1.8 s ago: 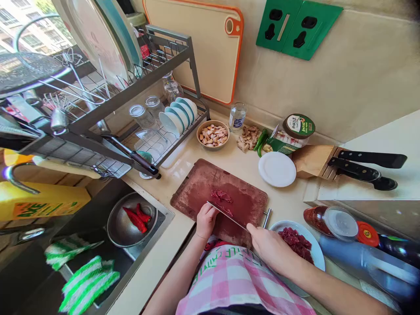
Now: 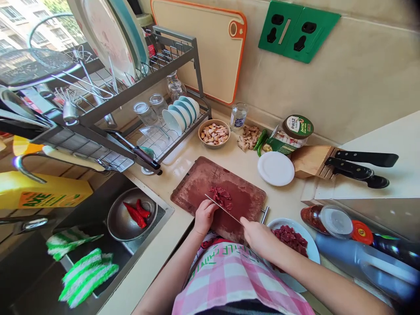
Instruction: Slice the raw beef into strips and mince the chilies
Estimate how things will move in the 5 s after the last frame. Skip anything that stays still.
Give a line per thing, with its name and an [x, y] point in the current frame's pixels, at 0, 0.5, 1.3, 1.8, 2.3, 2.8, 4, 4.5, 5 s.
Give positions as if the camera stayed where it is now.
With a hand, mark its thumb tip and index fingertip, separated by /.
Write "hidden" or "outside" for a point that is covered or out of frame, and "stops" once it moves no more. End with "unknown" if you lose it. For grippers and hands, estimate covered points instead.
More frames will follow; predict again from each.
steel cleaver with black handle: [232, 216] [233, 216] [213, 200] [218, 205] [236, 215] [214, 199] [233, 225] [241, 226] [228, 212]
left hand: [216, 206]/[220, 206] [215, 206]/[220, 205] [214, 207]/[218, 206] [214, 207]/[218, 206] [215, 206]/[218, 207] [215, 206]/[216, 206] [220, 191]/[223, 192] [209, 190]/[214, 182] [231, 201]/[231, 188]
right hand: [245, 228]/[241, 228] [246, 229]/[243, 228] [227, 213]/[224, 211] [234, 217]/[231, 216] [251, 227]/[249, 229] [229, 211]/[225, 210] [253, 240]/[247, 236] [242, 241]/[243, 247] [224, 223]/[224, 227]

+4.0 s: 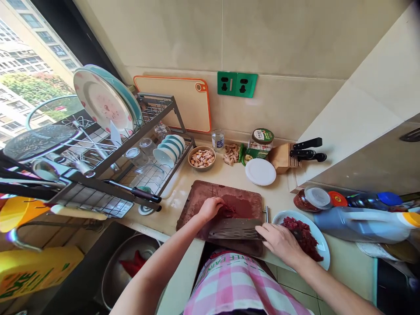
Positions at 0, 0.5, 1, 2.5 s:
steel cleaver with black handle: [243, 230] [250, 231] [234, 221] [323, 281]
left hand: [222, 205]/[225, 205] [212, 208]/[214, 198] [234, 209]/[231, 198] [257, 243]/[258, 238]
right hand: [264, 237]/[257, 235] [255, 243]/[259, 251] [234, 232]/[235, 237] [328, 305]/[328, 312]

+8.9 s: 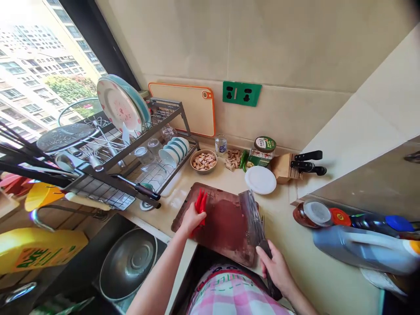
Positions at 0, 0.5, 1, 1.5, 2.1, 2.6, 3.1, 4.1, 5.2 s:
steel cleaver with black handle: [255, 227] [274, 233] [270, 237] [271, 232] [273, 235] [267, 224] [256, 221] [244, 211] [259, 221]
short red chili: [204, 203] [237, 202] [237, 202] [276, 208] [277, 208] [278, 205] [273, 208] [265, 191] [270, 197]
straight red chili: [200, 202] [217, 212] stops
left hand: [208, 211]/[203, 204] [188, 198]/[187, 197] [209, 213]/[212, 206] [248, 221]/[249, 221] [251, 226]/[253, 224] [250, 226]/[252, 227] [247, 228]/[249, 229] [247, 226]/[249, 226] [250, 231]/[248, 230]
right hand: [258, 246]/[258, 248] [281, 252]/[281, 262] [278, 256]/[278, 246] [282, 254]/[280, 246] [295, 256]/[292, 259] [282, 243]/[283, 246] [270, 235]/[269, 238] [257, 223]/[255, 223] [268, 234]/[269, 235]

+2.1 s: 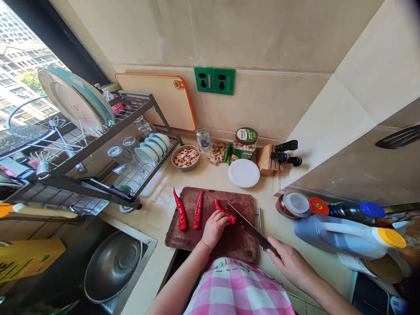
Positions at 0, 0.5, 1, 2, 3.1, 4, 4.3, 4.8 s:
steel cleaver with black handle: [251, 229] [245, 219] [234, 217] [224, 207] [238, 216] [238, 219] stops
left hand: [230, 222]/[232, 219] [229, 222]/[231, 222] [226, 224]/[228, 225] [227, 222]/[228, 222] [230, 226]/[229, 226] [229, 230]/[228, 229] [230, 229]/[230, 227] [228, 227]/[230, 226]
right hand: [269, 249]/[267, 252] [259, 237]/[260, 239] [247, 230]/[247, 233] [236, 219]/[234, 219] [246, 229]/[246, 230] [247, 235]/[247, 238] [248, 236]/[248, 236] [245, 232]/[243, 231]

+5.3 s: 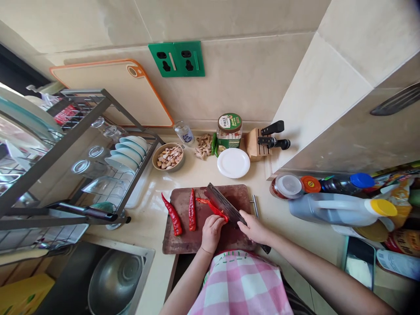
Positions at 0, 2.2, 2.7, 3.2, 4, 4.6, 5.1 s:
steel cleaver with black handle: [229, 208] hidden hidden [224, 312] [241, 227] [237, 234] [226, 231]
short red chili: [216, 208] [212, 194] stops
straight red chili: [192, 210] [192, 210] [192, 210] [192, 210] [191, 207] [211, 230] [211, 228]
left hand: [224, 221]/[225, 219] [243, 224]/[240, 217] outside unknown

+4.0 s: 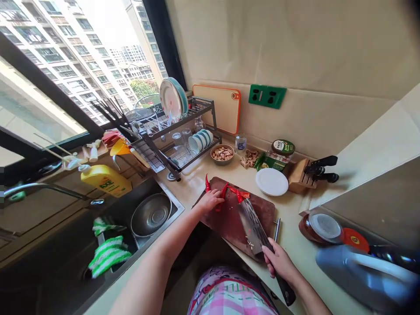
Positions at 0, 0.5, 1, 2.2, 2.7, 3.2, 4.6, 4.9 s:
steel cleaver with black handle: [257, 233] [253, 232] [246, 221] [269, 229] [250, 234] [228, 240] [254, 230] [251, 228]
straight red chili: [222, 195] [228, 223] [229, 221] [217, 210] [217, 210] [217, 210] [227, 211] [227, 211]
left hand: [220, 202]/[225, 202] [233, 223]/[232, 222] [233, 220]/[233, 223] [241, 222]/[241, 218] outside outside [224, 211]/[229, 208] [224, 211]/[229, 209]
right hand: [261, 246]/[264, 236] [257, 251]/[255, 251] [253, 241]/[251, 242] [271, 247]/[273, 254] unknown

